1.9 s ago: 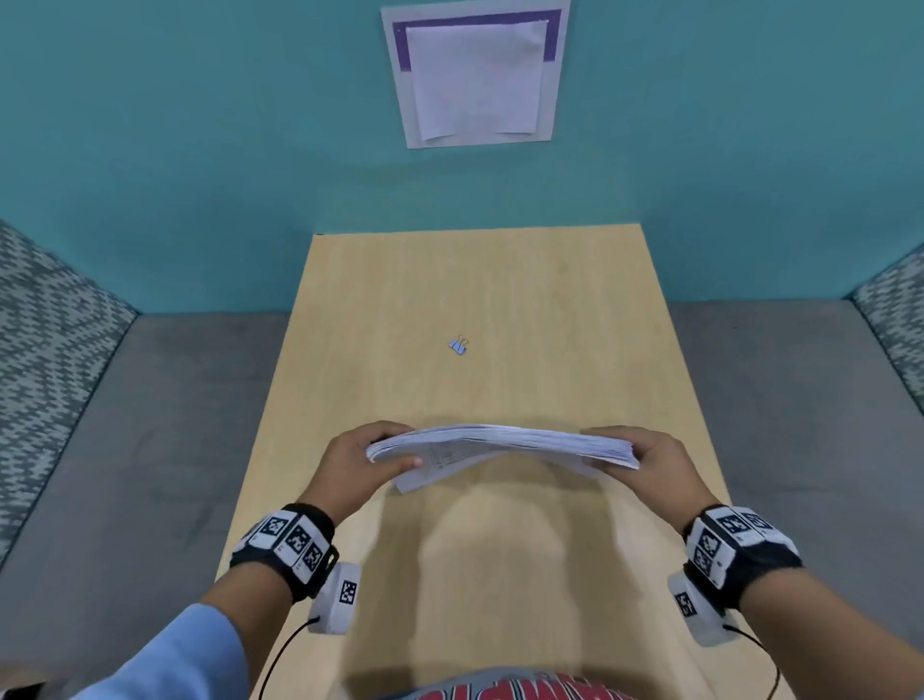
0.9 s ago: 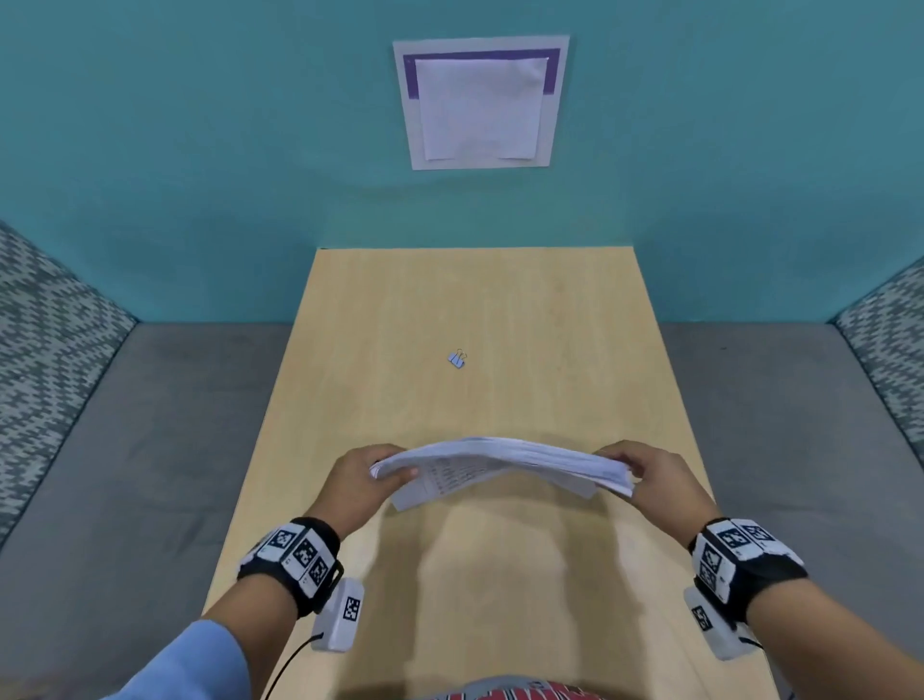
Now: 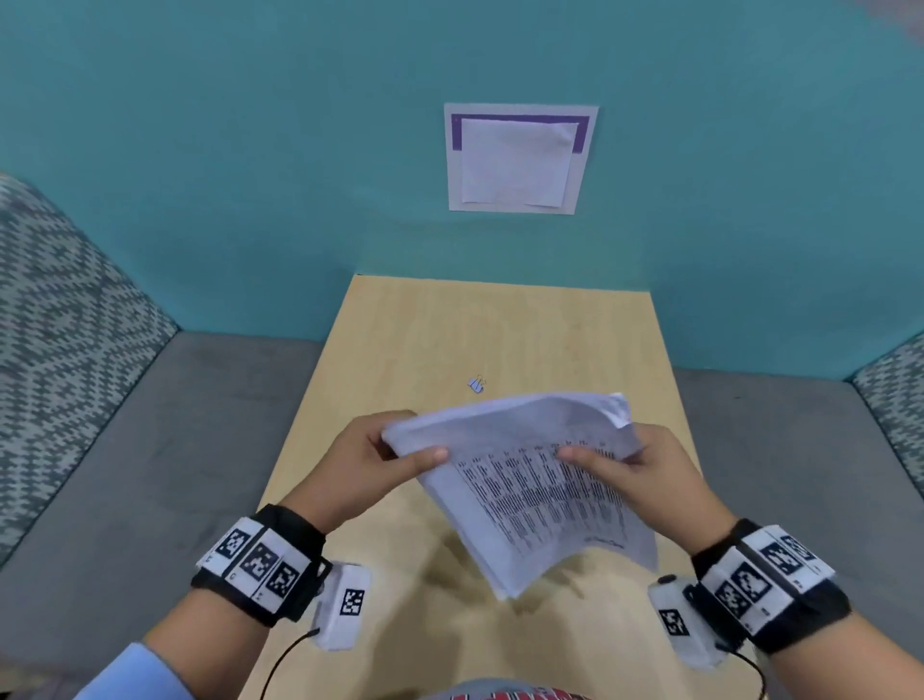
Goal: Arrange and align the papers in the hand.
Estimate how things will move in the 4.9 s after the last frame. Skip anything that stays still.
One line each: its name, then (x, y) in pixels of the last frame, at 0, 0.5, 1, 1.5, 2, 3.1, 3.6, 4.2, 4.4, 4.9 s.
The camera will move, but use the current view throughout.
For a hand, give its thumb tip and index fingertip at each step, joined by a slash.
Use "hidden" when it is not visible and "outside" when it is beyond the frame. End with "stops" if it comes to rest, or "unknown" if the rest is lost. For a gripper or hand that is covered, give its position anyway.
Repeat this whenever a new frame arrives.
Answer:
stack of printed white papers: (527, 483) (506, 483) (504, 479) (510, 475) (508, 487) (507, 490) (506, 499) (494, 509) (500, 501) (503, 464)
left hand: (444, 454)/(443, 447) (466, 464)/(466, 447) (471, 460)/(466, 446) (473, 475)/(470, 463) (462, 480)/(461, 456) (436, 431)/(457, 408) (427, 423)/(444, 425) (441, 469)/(441, 429) (471, 497)/(470, 479) (476, 467)/(459, 477)
right hand: (565, 458)/(573, 472) (543, 471)/(542, 460) (544, 463)/(545, 464) (541, 480)/(544, 474) (538, 491)/(541, 470) (586, 450)/(571, 475) (587, 438)/(582, 467) (540, 478)/(532, 480) (545, 470)/(538, 479) (546, 482)/(545, 493)

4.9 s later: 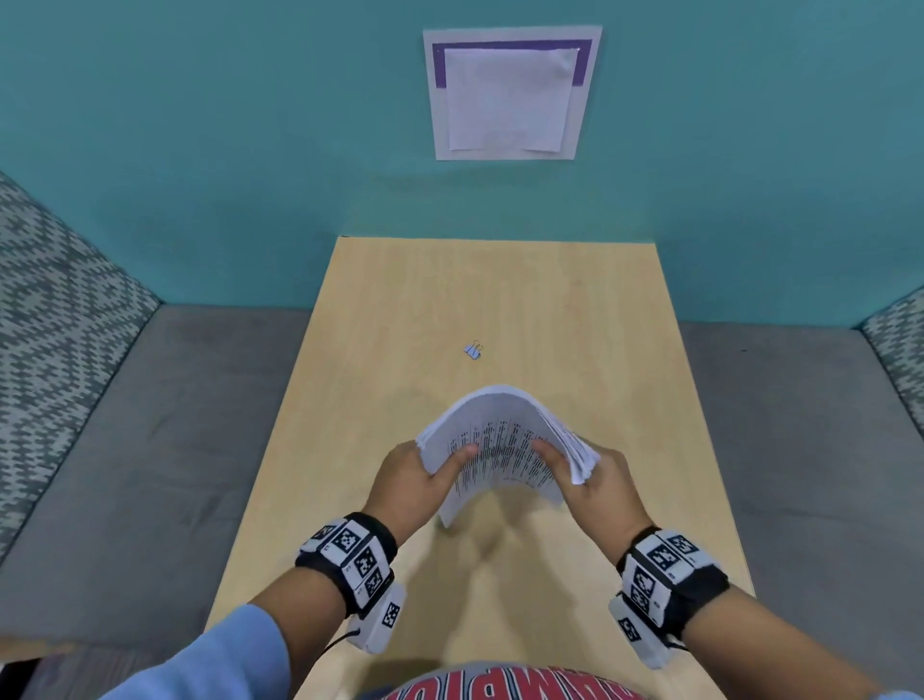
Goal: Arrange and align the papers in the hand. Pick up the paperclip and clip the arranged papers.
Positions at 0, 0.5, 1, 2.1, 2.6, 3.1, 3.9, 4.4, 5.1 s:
stack of printed white papers: (502, 440) (492, 469) (462, 468) (325, 425) (337, 435) (378, 463) (484, 538) (480, 538) (465, 528)
small light blue binder clip: (472, 351) hidden hidden (475, 352) (473, 390) (572, 495) (601, 416) (543, 429) (535, 401)
left hand: (474, 445)/(457, 454) (457, 439)/(464, 412) (392, 381)/(408, 375) (272, 362)/(266, 398) (289, 360)/(284, 394) (341, 387)/(298, 418) (451, 444)/(450, 486) (432, 451)/(456, 456) (420, 444)/(469, 438)
right hand: (548, 456)/(548, 470) (525, 437)/(523, 431) (496, 421)/(489, 409) (486, 342)/(484, 347) (476, 383)/(478, 388) (582, 505)/(578, 494) (635, 474)/(641, 408) (598, 487)/(594, 444) (574, 446)/(593, 463)

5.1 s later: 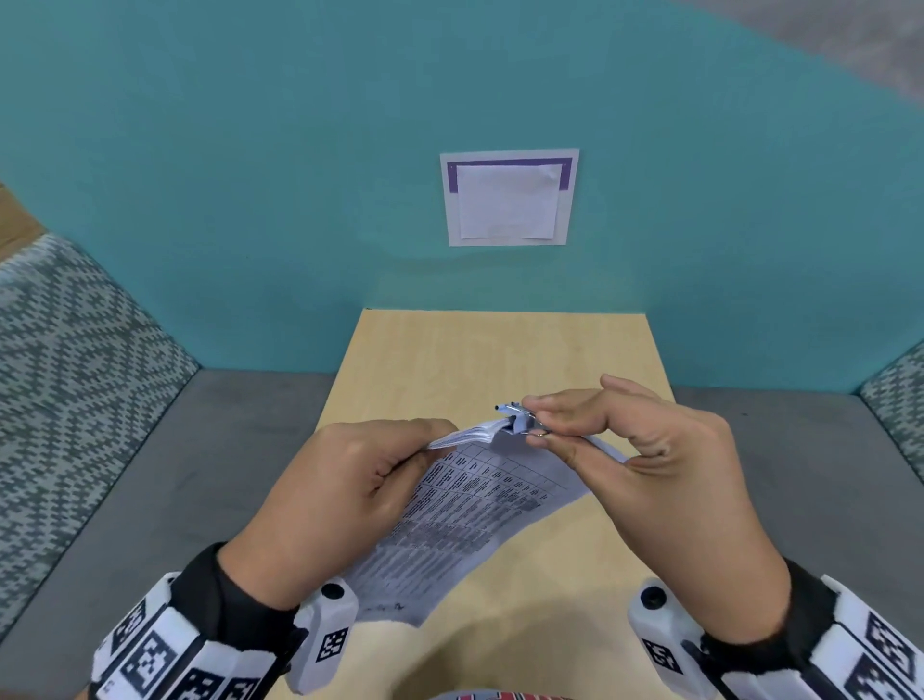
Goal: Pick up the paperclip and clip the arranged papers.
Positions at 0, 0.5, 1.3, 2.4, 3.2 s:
stack of printed white papers: (462, 512) (452, 511) (504, 512) (496, 531) (503, 479)
small light blue binder clip: (515, 419) (501, 429) (489, 478) (512, 414) (457, 374)
left hand: (429, 447)/(465, 444) (420, 446)/(457, 443) (479, 429)/(479, 444) (455, 496)/(459, 495) (449, 492)/(453, 475)
right hand: (540, 445)/(550, 451) (529, 442)/(526, 419) (512, 476)/(504, 474) (533, 431)/(536, 412) (550, 489)/(540, 472)

